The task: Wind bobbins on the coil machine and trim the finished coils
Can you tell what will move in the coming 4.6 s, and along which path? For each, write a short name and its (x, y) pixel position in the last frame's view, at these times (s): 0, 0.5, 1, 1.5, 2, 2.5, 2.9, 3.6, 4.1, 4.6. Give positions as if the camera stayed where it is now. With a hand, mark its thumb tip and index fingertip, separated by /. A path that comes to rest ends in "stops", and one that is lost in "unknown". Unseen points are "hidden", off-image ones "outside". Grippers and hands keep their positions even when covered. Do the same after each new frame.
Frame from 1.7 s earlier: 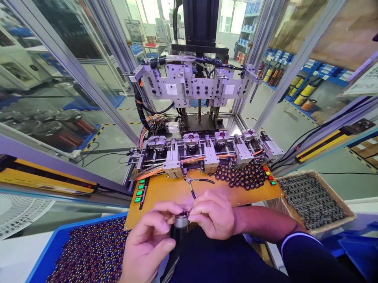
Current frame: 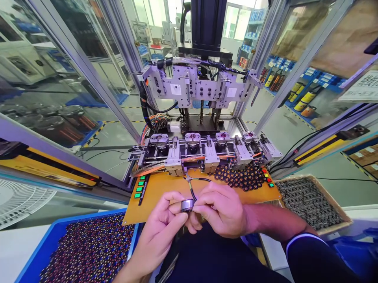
copper-wound stator coil: (188, 206) (190, 211) (183, 204) (183, 206) (180, 203) (183, 203) (183, 201) (186, 194) (189, 204) (189, 209)
left hand: (185, 213)/(185, 201) (171, 217)/(181, 198) (184, 213)/(177, 209) (184, 213)/(180, 206) (180, 211)/(173, 206) (182, 210)/(177, 203) (184, 210)/(180, 202) (180, 206)/(182, 195) (183, 209)/(187, 202) (183, 213)/(188, 208)
right hand: (197, 206)/(196, 211) (194, 207)/(196, 212) (193, 199)/(195, 208) (192, 203)/(194, 211) (183, 212)/(190, 215) (187, 209)/(185, 203) (181, 216)/(185, 203) (182, 206)/(188, 197) (184, 218)/(194, 199) (192, 218)/(192, 207)

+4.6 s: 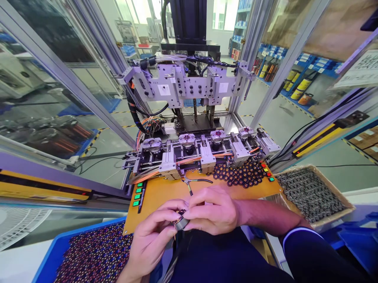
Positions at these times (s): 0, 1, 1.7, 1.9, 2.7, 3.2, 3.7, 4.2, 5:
copper-wound stator coil: (181, 221) (180, 226) (177, 219) (177, 219) (176, 217) (172, 212) (175, 214) (175, 216) (181, 214)
left hand: (176, 225)/(180, 219) (172, 233)/(180, 230) (173, 229)/(172, 216) (174, 226)/(172, 213) (174, 225)/(171, 212) (171, 217)/(165, 202) (178, 219)/(177, 205) (180, 221)/(178, 208) (177, 220)/(189, 214)
right hand: (185, 232)/(183, 220) (185, 235)/(186, 222) (180, 225)/(185, 213) (176, 223)/(183, 212) (176, 223)/(184, 211) (185, 213)/(182, 210) (180, 230)/(178, 221) (182, 232)/(178, 218) (190, 219)/(188, 218)

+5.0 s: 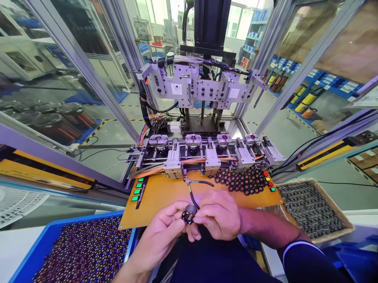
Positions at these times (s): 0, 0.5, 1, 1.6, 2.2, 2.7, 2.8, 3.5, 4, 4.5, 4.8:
copper-wound stator coil: (189, 215) (189, 212) (191, 220) (185, 219) (188, 220) (189, 224) (184, 218) (181, 220) (182, 217) (144, 277) outside
left hand: (185, 220)/(195, 215) (189, 234)/(186, 226) (190, 226)/(193, 212) (188, 225)/(182, 212) (187, 227)/(177, 192) (191, 229)/(191, 214) (185, 226)/(187, 212) (180, 229)/(184, 215) (182, 225)/(184, 214) outside/(150, 268) outside
right hand: (198, 220)/(195, 220) (199, 204)/(201, 213) (201, 227)/(197, 224) (190, 232)/(196, 237) (189, 243)/(181, 226) (199, 224)/(189, 216) (198, 234)/(188, 214) (184, 224)/(183, 225) (201, 221)/(200, 205) (146, 271)/(154, 274) outside

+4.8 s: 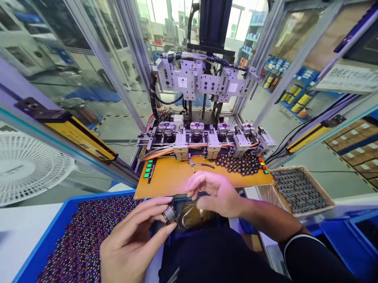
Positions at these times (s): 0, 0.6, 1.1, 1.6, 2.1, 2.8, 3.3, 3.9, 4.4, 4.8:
copper-wound stator coil: (169, 215) (180, 223) (167, 212) (158, 211) (166, 207) (157, 207) (167, 204) (168, 206) (169, 204) (170, 203)
green-and-black wire cutters: (197, 167) (197, 167) (197, 167) (197, 171) (200, 170) (206, 196) (199, 214) (193, 218) stops
left hand: (170, 221)/(169, 212) (181, 231)/(172, 220) (165, 221)/(167, 217) (157, 220)/(156, 214) (166, 217)/(164, 211) (158, 217)/(157, 211) (168, 214)/(166, 206) (167, 216)/(169, 211) (167, 213)/(169, 206) (169, 212)/(171, 206)
right hand: (192, 209)/(191, 195) (188, 223)/(191, 218) (190, 174)/(191, 173) (194, 177)/(198, 163) (198, 177)/(198, 170) (202, 195)/(199, 199) (212, 238)/(191, 210) (207, 239)/(182, 211) (208, 235)/(182, 214) (211, 235)/(197, 233)

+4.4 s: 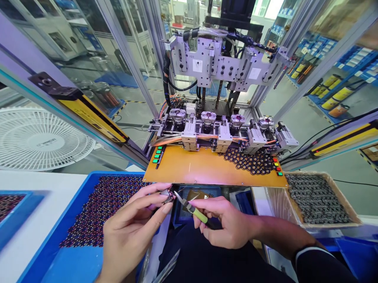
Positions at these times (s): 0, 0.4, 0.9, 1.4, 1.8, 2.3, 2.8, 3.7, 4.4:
copper-wound stator coil: (168, 196) (170, 195) (166, 202) (169, 204) (171, 206) (170, 204) (170, 203) (170, 204) (155, 211)
green-and-black wire cutters: (194, 211) (196, 211) (209, 217) (200, 223) (195, 220) (195, 217) (194, 215) (195, 216) (205, 217)
left hand: (166, 204)/(168, 198) (168, 204)/(170, 199) (166, 210)/(149, 207) (163, 215)/(152, 203) (164, 218)/(159, 206) (163, 217)/(159, 203) (164, 213)/(162, 199) (164, 214)/(164, 199) (157, 217)/(135, 193)
right hand: (207, 234)/(181, 208) (209, 234)/(195, 230) (223, 244)/(208, 237) (216, 257)/(186, 225) (211, 255)/(182, 220) (204, 254)/(182, 225) (204, 250)/(182, 219) (211, 247)/(200, 238) (213, 243)/(203, 235)

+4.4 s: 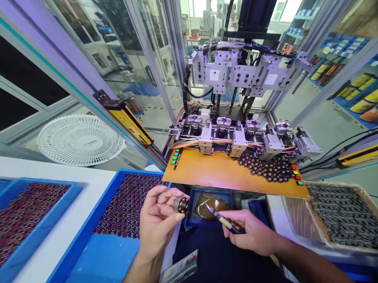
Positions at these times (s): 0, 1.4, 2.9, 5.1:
copper-wound stator coil: (181, 205) (140, 236) hidden hidden
green-and-black wire cutters: (221, 219) (206, 212) (199, 186) (222, 166)
left hand: (183, 211)/(165, 188) (143, 234)/(141, 231) (186, 191)/(186, 188) (218, 176)/(216, 172)
right hand: (230, 245)/(219, 236) (206, 225)/(207, 225) (208, 205)/(198, 187) (232, 171)/(233, 175)

